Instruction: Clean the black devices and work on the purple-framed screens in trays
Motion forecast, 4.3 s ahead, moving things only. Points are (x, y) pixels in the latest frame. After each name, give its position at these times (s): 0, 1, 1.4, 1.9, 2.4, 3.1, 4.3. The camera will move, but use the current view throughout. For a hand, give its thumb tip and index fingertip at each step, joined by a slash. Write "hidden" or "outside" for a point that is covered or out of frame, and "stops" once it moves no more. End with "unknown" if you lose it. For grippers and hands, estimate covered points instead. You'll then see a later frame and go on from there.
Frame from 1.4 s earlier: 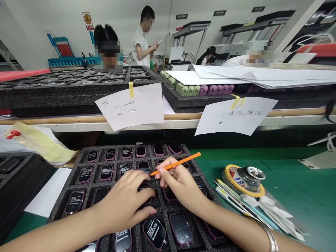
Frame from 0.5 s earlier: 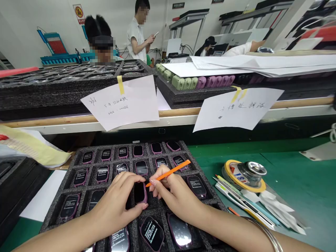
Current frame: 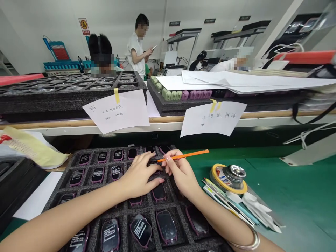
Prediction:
orange plastic pry stick: (183, 156) (174, 152) (173, 153) (202, 154) (199, 150) (192, 151) (185, 174)
left hand: (159, 178)/(160, 168) (153, 171)/(155, 161) (153, 172)/(153, 160) (167, 170)/(170, 162) (172, 171)/(174, 165) (172, 173)/(170, 159) (160, 200)/(162, 191)
right hand: (165, 154)/(165, 159) (159, 153)/(159, 158) (159, 155)/(160, 159) (184, 147)/(181, 150) (185, 146)/(179, 152) (178, 149)/(178, 157) (170, 176)/(170, 183)

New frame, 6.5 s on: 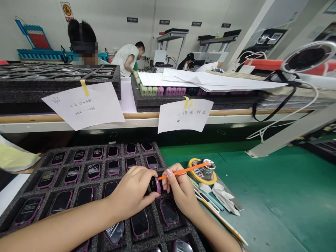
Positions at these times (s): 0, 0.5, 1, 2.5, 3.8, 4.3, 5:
orange plastic pry stick: (184, 171) (183, 171) (212, 185) (185, 195) (165, 198) (164, 199) (174, 198)
purple-framed watch screen: (169, 211) (169, 211) (165, 217) (164, 220) stops
purple-framed watch screen: (140, 223) (140, 223) hidden (136, 228) (133, 227) (132, 228) (133, 234)
purple-framed watch screen: (114, 232) (114, 232) (114, 232) (114, 232) (114, 232) (112, 236) (108, 244)
left hand: (155, 192)/(157, 179) (168, 205)/(165, 199) (172, 228)/(171, 209) (133, 232)/(141, 224) (132, 241)/(131, 210) (135, 237)/(139, 211) (112, 241)/(115, 235)
right hand: (168, 169)/(166, 178) (166, 169)/(166, 178) (191, 177)/(182, 185) (162, 197)/(158, 204) (145, 205)/(145, 216) (146, 205)/(144, 215) (149, 203)/(148, 207)

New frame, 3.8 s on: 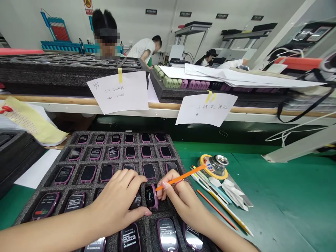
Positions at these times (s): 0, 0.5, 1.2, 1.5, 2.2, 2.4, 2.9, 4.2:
orange plastic pry stick: (181, 178) (180, 178) (190, 177) (163, 180) (154, 179) (156, 180) (156, 183) (167, 225)
purple-framed watch screen: (135, 202) (133, 204) (130, 206) (127, 208) (128, 205) (128, 204) (128, 204) (131, 198)
purple-framed watch screen: (130, 238) (130, 238) (130, 238) (130, 238) (130, 238) (130, 238) (130, 238) outside
left hand: (147, 209)/(147, 185) (150, 207)/(154, 188) (131, 206)/(133, 202) (124, 208)/(132, 204) (125, 210)/(131, 196) (125, 211)/(130, 198) (125, 211)/(130, 198) outside/(127, 242)
right hand: (163, 180)/(161, 191) (163, 181)/(160, 190) (167, 179)/(164, 184) (143, 184)/(143, 192) (137, 184)/(138, 193) (138, 185)/(139, 193) (136, 188)/(139, 195) (145, 232)/(141, 245)

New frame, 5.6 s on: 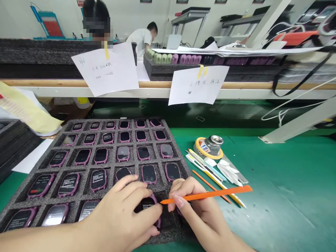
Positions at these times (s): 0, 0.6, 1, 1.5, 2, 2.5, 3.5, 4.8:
orange plastic pry stick: (206, 195) (204, 197) (203, 199) (270, 222) (237, 184) (231, 186) (125, 119) (119, 114)
purple-framed watch screen: hidden hidden hidden (189, 213) (181, 204) (182, 205) hidden hidden
purple-framed watch screen: (110, 125) (110, 125) (110, 125) (110, 125) (110, 125) (110, 125) (108, 126) (102, 125)
left hand: (156, 219)/(159, 208) (151, 219)/(156, 198) (151, 221)/(156, 201) (199, 230)/(196, 205) (189, 220)/(187, 205) (186, 221)/(181, 197) (114, 130)/(113, 127) (106, 129)/(102, 123)
right hand: (177, 195)/(175, 204) (175, 197)/(174, 206) (173, 200)/(170, 211) (229, 199)/(217, 202) (209, 179)/(200, 191) (201, 182)/(193, 194) (106, 122)/(114, 129) (107, 114)/(110, 119)

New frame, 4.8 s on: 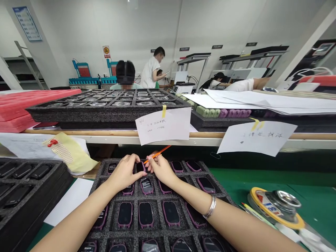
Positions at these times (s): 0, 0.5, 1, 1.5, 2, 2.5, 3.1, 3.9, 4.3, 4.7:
orange plastic pry stick: (157, 154) (154, 153) (139, 154) (137, 155) (139, 154) (127, 152) (124, 156) (128, 165) (121, 171) (121, 172)
purple-framed watch screen: (112, 168) hidden hidden hidden (112, 172) (106, 173) (106, 172) (110, 169) stops
purple-framed watch screen: (108, 187) (108, 187) (108, 187) (108, 187) (108, 187) (108, 187) (108, 187) (98, 195) stops
left hand: (144, 172)/(139, 164) (132, 172)/(131, 169) (126, 173)/(126, 168) (125, 173)/(124, 166) (120, 170)/(117, 169) (113, 172)/(112, 171) (111, 173)/(108, 166) (106, 195)/(109, 191) (102, 197)/(107, 190) (103, 197)/(104, 186)
right hand: (145, 155)/(146, 159) (143, 152)/(141, 154) (128, 154)/(128, 154) (127, 156)/(127, 157) (128, 154)/(128, 155) (112, 154)/(113, 156) (110, 158)/(110, 159) (112, 167)/(115, 171) (107, 177)/(112, 178) (106, 178)/(111, 180)

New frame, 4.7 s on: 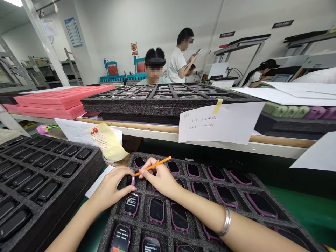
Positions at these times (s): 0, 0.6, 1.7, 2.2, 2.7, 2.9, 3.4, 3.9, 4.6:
orange plastic pry stick: (153, 166) (153, 167) hidden (177, 166) (177, 169) (177, 169) (209, 166) (207, 173) (206, 175)
purple-framed watch screen: (129, 181) (129, 179) hidden (154, 176) (151, 181) (151, 181) (138, 181) stops
purple-framed watch screen: hidden hidden hidden hidden hidden hidden (175, 185) (168, 185) (170, 186)

